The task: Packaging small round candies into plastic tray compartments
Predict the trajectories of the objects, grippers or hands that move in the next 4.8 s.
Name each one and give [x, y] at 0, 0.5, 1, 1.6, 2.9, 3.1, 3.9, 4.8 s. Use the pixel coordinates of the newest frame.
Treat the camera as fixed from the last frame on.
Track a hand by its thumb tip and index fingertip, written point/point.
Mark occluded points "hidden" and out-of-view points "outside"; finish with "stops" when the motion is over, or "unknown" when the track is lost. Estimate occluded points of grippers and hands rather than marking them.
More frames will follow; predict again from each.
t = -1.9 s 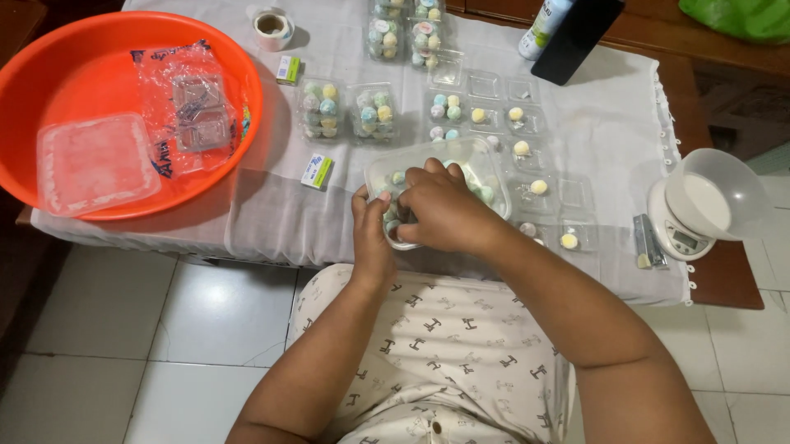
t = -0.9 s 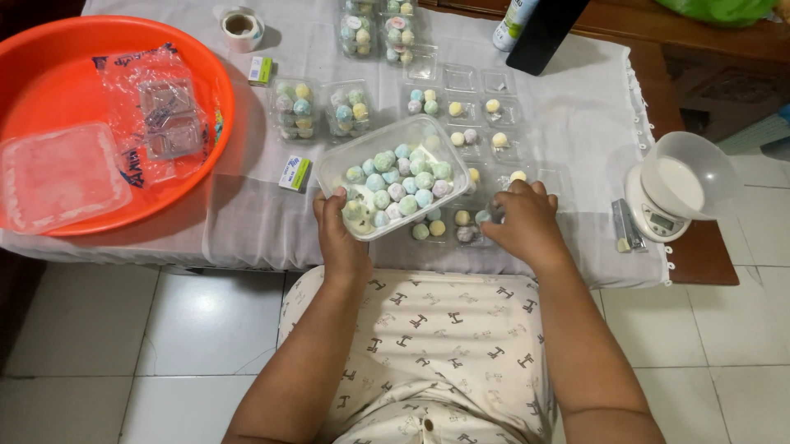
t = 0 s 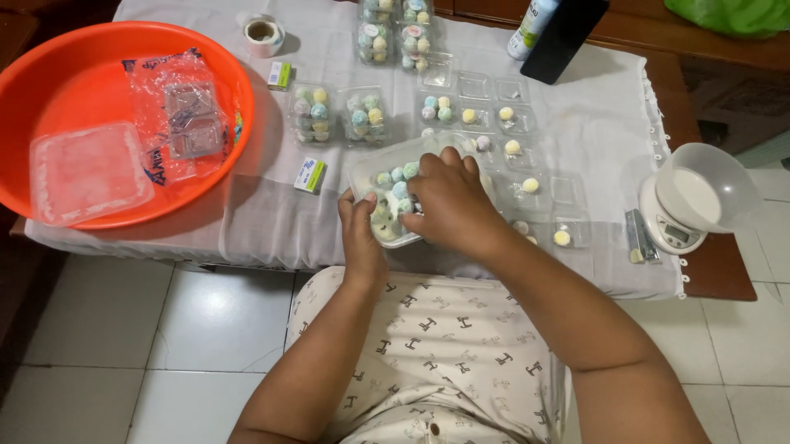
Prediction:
clear plastic tub of pastel candies: [420, 189] [420, 189] [410, 180] [412, 182] [406, 177] [406, 178] [407, 178] [420, 187]
round green candy: hidden hidden [481, 225] [476, 236] stops
right hand: [411, 218]/[421, 204] [407, 212]/[419, 201] [483, 234]/[494, 217] [478, 248]/[488, 231] [503, 181]/[518, 173] [494, 182]/[509, 177] [487, 195]/[503, 186] [401, 200]/[410, 184]

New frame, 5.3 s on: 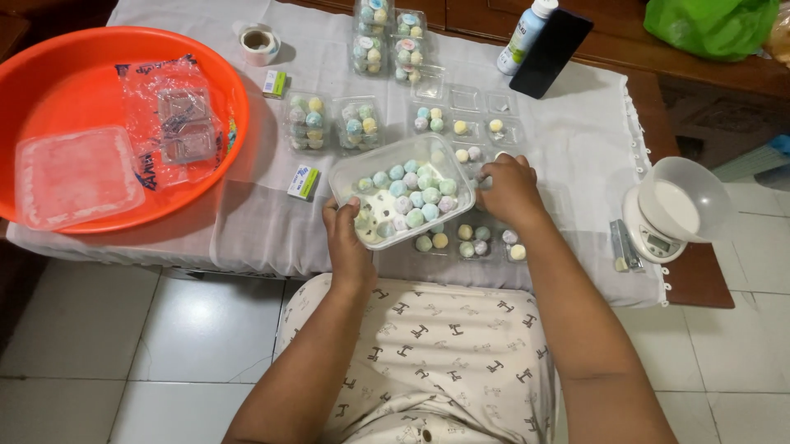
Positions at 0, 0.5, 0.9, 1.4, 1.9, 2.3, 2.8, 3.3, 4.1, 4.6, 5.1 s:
clear plastic tub of pastel candies: [402, 191] [400, 190] [414, 200] stops
left hand: [351, 199]/[341, 193] [349, 199]/[341, 193] [363, 202]/[353, 193] stops
right hand: [471, 194]/[482, 183] [490, 178]/[491, 171] [402, 236]/[406, 226] [396, 235]/[405, 223] [414, 186]/[412, 181] [411, 188]/[405, 180] [405, 196]/[412, 183] [405, 205]/[406, 186] [412, 217]/[415, 189] [416, 203]/[417, 188] [408, 226]/[399, 196]

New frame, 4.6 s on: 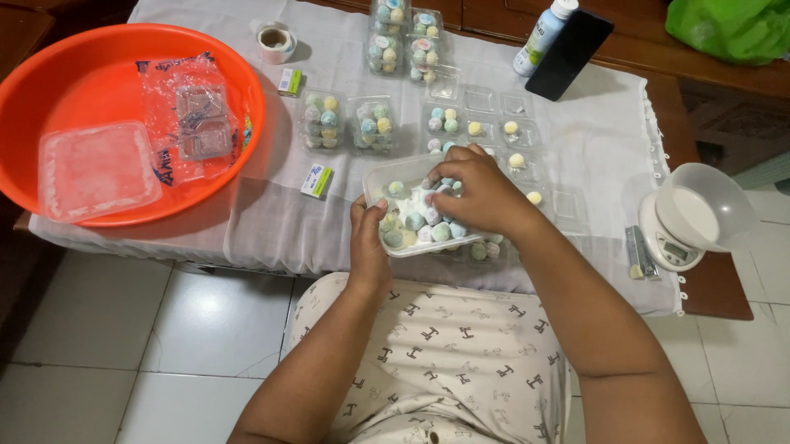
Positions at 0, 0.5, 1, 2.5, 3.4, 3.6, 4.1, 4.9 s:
clear plastic tub of pastel candies: [432, 202] [434, 203] [435, 203] [435, 205] [424, 196] [412, 187] [408, 187] [415, 188]
left hand: [381, 199]/[375, 191] [381, 199]/[376, 191] [382, 200]/[377, 192] [381, 202]/[378, 194] [370, 201]/[360, 192] [361, 198]/[351, 190] [357, 196]/[350, 189] [366, 196]/[358, 190]
right hand: [433, 203]/[434, 188] [424, 225]/[416, 196] [428, 225]/[426, 203] [437, 173]/[441, 162] [473, 192]/[480, 178] [525, 171]/[541, 166] [506, 164]/[520, 158] [476, 179]/[478, 164]

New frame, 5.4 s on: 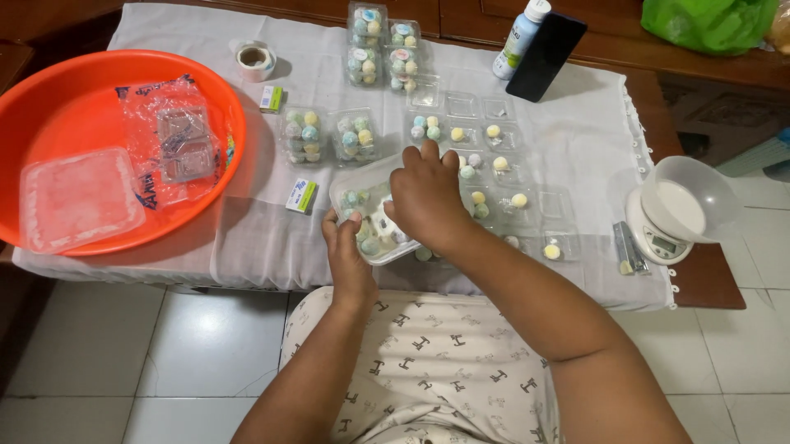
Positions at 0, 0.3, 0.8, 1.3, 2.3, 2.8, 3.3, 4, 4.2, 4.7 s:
round purple candy: hidden hidden hidden hidden [392, 177] [471, 126] [464, 122] stops
right hand: [394, 201]/[407, 198] [392, 200]/[412, 189] [473, 152]/[487, 142] [487, 148]/[495, 142] [418, 190]/[423, 177] [473, 134]/[484, 129] [479, 135]/[484, 132] [408, 193]/[421, 182] [407, 193]/[419, 181] [430, 183]/[429, 169]

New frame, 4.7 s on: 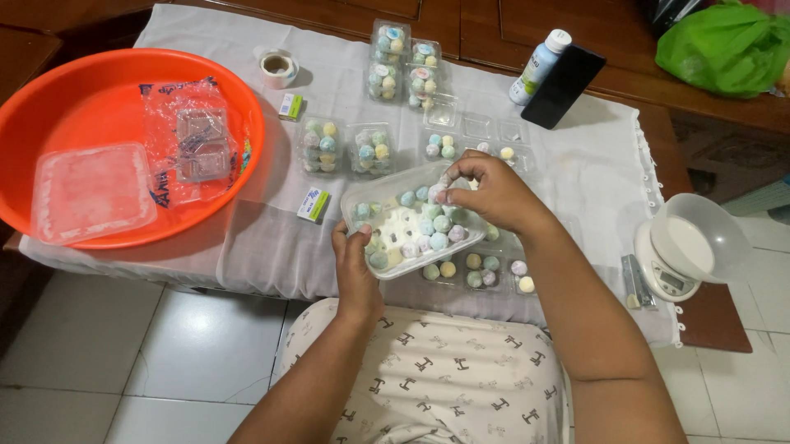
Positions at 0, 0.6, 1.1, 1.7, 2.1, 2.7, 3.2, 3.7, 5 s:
right hand: [446, 206]/[446, 192] [409, 198]/[425, 199] [410, 201]/[424, 191] [478, 140]/[487, 138] [477, 129]/[485, 126] [445, 214]/[452, 205] [488, 163]/[493, 154] [488, 159]/[500, 156] [514, 159]/[525, 153]

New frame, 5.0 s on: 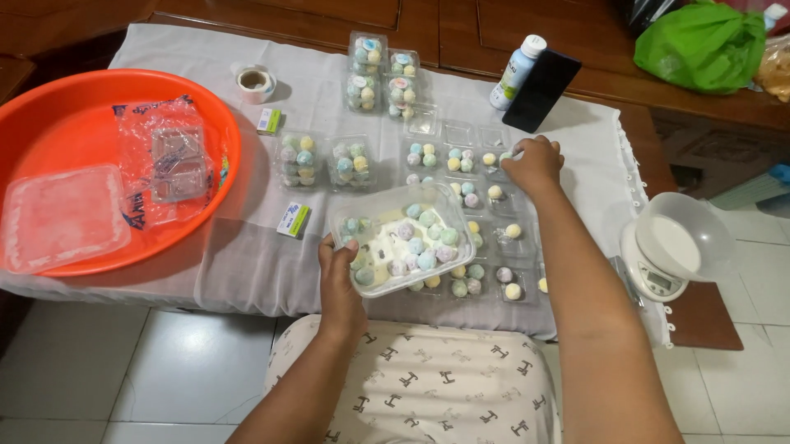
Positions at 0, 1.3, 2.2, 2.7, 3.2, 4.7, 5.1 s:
right hand: [504, 163]/[514, 156] [426, 221]/[440, 208] [490, 169]/[496, 160] [418, 251]/[433, 241] [495, 163]/[511, 156] [508, 201]/[526, 193] [496, 204]/[500, 193]

